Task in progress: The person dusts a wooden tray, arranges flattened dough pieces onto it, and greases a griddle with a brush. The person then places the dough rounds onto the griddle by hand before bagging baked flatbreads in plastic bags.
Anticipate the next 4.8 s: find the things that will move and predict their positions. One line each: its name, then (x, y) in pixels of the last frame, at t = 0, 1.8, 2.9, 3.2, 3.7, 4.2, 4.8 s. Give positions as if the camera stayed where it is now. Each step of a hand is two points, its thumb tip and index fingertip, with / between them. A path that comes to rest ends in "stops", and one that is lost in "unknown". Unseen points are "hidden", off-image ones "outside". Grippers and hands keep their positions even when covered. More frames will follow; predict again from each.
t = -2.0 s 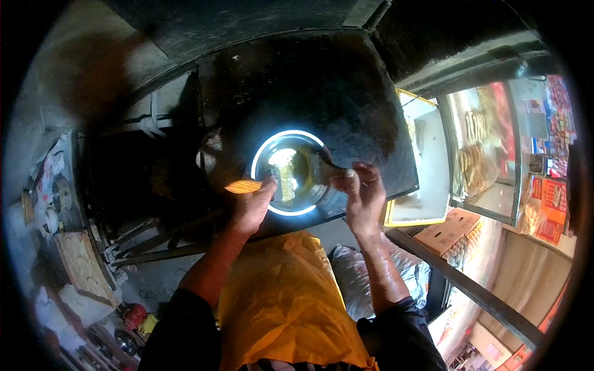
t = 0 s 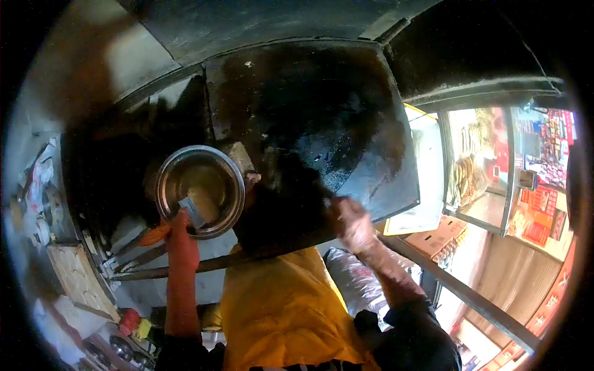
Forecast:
steel oil bowl: (200, 192) (224, 196) (236, 197) (242, 203) (215, 217) (208, 209) (213, 306)
brush with orange wooden handle: (175, 223) (194, 222) (205, 223) (211, 229) (190, 247) (172, 233) (189, 321)
brush with dark brown handle: (325, 193) (379, 146) (379, 165) (325, 218) (350, 72) (285, 203) (290, 278)
left hand: (183, 220)/(180, 215) (204, 220)/(200, 211) (217, 225)/(207, 210) (216, 222)/(219, 214) (206, 249)/(200, 239) (185, 225)/(195, 220) (198, 313)/(197, 301)
right hand: (349, 207)/(346, 195) (378, 185)/(380, 178) (385, 195)/(384, 186) (338, 243)/(336, 235) (348, 84)/(351, 84) (298, 237)/(297, 221) (310, 306)/(312, 296)

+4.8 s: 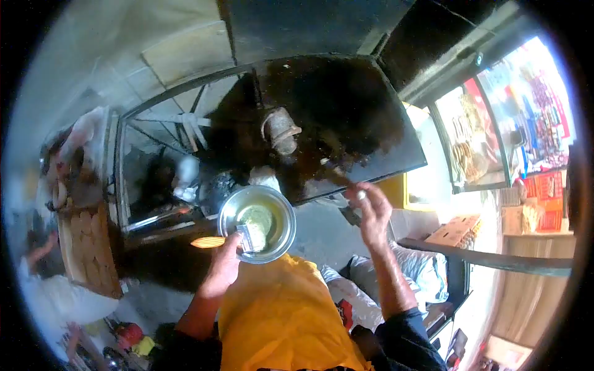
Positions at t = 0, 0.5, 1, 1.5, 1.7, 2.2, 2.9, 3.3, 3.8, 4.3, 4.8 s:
steel oil bowl: (257, 224) (173, 249) (67, 208) (64, 170) (70, 163) stops
brush with orange wooden handle: (226, 241) (154, 274) (64, 227) (60, 187) (63, 174) stops
brush with dark brown handle: (336, 173) (186, 259) (71, 211) (67, 173) (73, 166) stops
wooden tray: (88, 250) (88, 250) (88, 250) (88, 250) (88, 250) (89, 245) (90, 238) (99, 235) stops
flat dough round: hidden (75, 224) (75, 224) (75, 224) (75, 224) (75, 224) (75, 224) (84, 222) (77, 226) (79, 226) (113, 227)
flat dough round: hidden (89, 247) (89, 247) (89, 247) (89, 247) (89, 247) (89, 247) (95, 229) (85, 229) (78, 226) (74, 226)
left hand: (237, 232)/(238, 225) (164, 262)/(170, 252) (68, 217)/(72, 216) (63, 178)/(67, 177) (69, 168)/(71, 170) (66, 216)/(64, 214) (75, 254)/(71, 249) (77, 220)/(79, 220) (74, 230)/(71, 223) (74, 233)/(73, 226) (60, 226)/(69, 213)
right hand: (358, 196)/(357, 187) (202, 295)/(190, 270) (175, 284)/(177, 276) (144, 277)/(146, 268) (124, 255)/(127, 247) (103, 268)/(110, 250) (105, 230)/(100, 216) (94, 222)/(96, 214) (85, 227)/(87, 223) (82, 226)/(80, 222) (57, 236)/(54, 208)

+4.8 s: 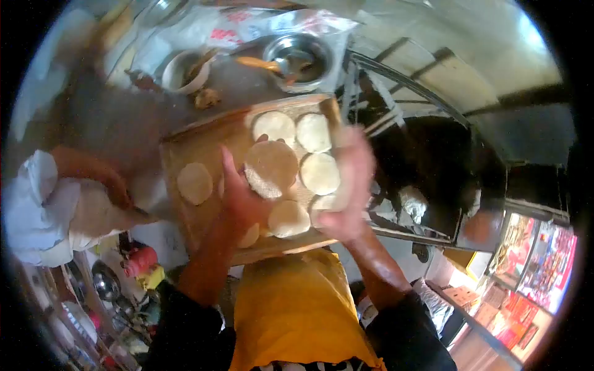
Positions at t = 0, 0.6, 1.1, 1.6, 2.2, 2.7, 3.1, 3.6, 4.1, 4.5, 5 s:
flat dough round: (339, 201) (424, 242) (467, 225) (479, 208) stops
flat dough round: (271, 168) (451, 237) (489, 224) (489, 223) (483, 223) stops
flat dough round: (238, 188) (238, 188) (238, 188) (238, 188) (238, 188) (242, 189) (252, 192) (248, 183) (258, 199) (256, 178) (306, 196)
flat dough round: (288, 219) (288, 219) (288, 219) (288, 219) (288, 219) (285, 220) (286, 222) (273, 219) (288, 213) (314, 200) (396, 232)
left hand: (223, 149)/(270, 140) (437, 225)/(439, 232) (485, 218)/(482, 220) (465, 234)/(464, 227) (375, 250)/(373, 237) (235, 186)/(228, 169) (247, 184)/(246, 173) (234, 179)/(229, 168) (238, 198)/(234, 187) (232, 177)/(240, 168) (305, 185)/(310, 177)
right hand: (314, 214)/(324, 143) (460, 245)/(456, 239) (486, 243)/(483, 241) (483, 228)/(489, 225) (456, 216)/(463, 208) (285, 211)/(293, 199) (289, 215)/(294, 211) (276, 219)/(280, 214) (314, 212)/(306, 195) (348, 195)/(321, 180) (419, 235)/(404, 224)

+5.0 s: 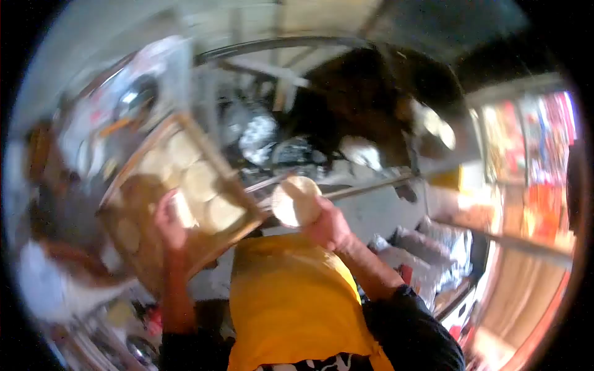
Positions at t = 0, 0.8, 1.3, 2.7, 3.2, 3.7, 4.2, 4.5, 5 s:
flat dough round: (184, 210) (434, 95) (426, 95) (420, 96) stops
flat dough round: (296, 201) (460, 130) stops
flat dough round: (128, 235) hidden hidden (132, 232) (145, 229) (159, 243) (154, 236) (172, 211) (320, 185)
flat dough round: hidden hidden hidden (173, 256) (177, 244) (186, 220) (198, 209) (192, 241) (364, 212)
left hand: (176, 201)/(179, 191) (432, 108)/(434, 100) (428, 114)/(429, 98) (125, 231)/(119, 216) (132, 231)/(127, 222) (143, 238)/(136, 229) (128, 246)/(140, 231) (137, 224)/(166, 197) (378, 196)/(401, 206)
right hand: (317, 194)/(299, 188) (464, 145)/(463, 144) (455, 135)/(461, 129) (167, 248)/(172, 244) (168, 239)/(171, 234) (176, 217)/(175, 212) (194, 189)/(174, 193) (176, 284)/(153, 234) (399, 258)/(403, 246)

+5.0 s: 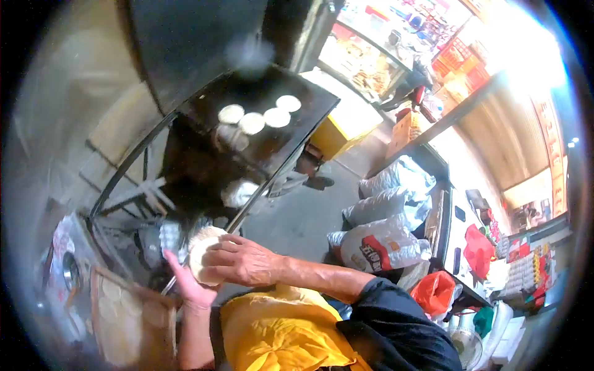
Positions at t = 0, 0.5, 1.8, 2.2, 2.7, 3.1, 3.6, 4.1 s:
flat dough round: (171, 261) (242, 181) (218, 102) (224, 98) stops
flat dough round: (207, 257) (300, 194) (240, 83) stops
flat dough round: (107, 310) (107, 310) (107, 310) (107, 310) (107, 310) (107, 310) (107, 310) (127, 332)
left hand: (166, 250)/(206, 237) (235, 162)/(247, 159) (235, 93)/(233, 83) (281, 73)/(274, 66) (264, 126)/(271, 123) (189, 228)/(191, 221) (101, 318)/(104, 320) (122, 339)/(122, 338)
right hand: (224, 278)/(208, 270) (312, 170)/(306, 169) (261, 94)/(259, 98) (314, 89)/(301, 97) (353, 98)/(339, 81) (226, 226)/(221, 210) (137, 323)/(132, 309) (127, 318)/(124, 310)

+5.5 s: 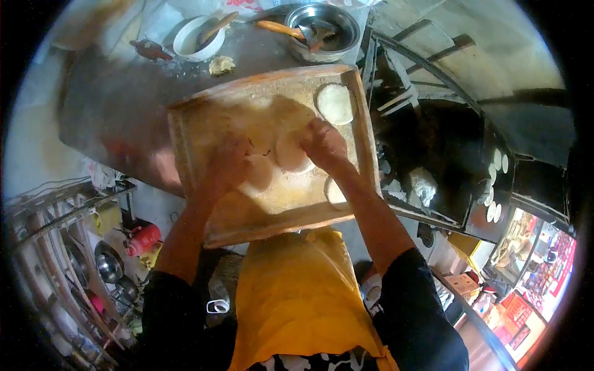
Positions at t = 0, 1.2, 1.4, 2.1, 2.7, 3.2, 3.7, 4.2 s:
flat dough round: (255, 173) (412, 187) (449, 200) (494, 218) (508, 167) stops
flat dough round: (294, 151) (414, 190) (440, 226) (470, 254) (497, 222) (507, 198) stops
left hand: (248, 164)/(246, 147) (412, 166)/(434, 172) (472, 216)/(473, 226) (505, 213)/(502, 216) (508, 176)/(511, 168) (507, 211)/(513, 206) (510, 261)/(505, 260) (489, 296)/(483, 286)
right hand: (300, 138)/(308, 130) (430, 264)/(458, 225) (451, 265)/(468, 255) (486, 262)/(486, 258) (513, 227)/(510, 223) (499, 234)/(495, 232) (509, 274)/(508, 269) (487, 294)/(490, 285)

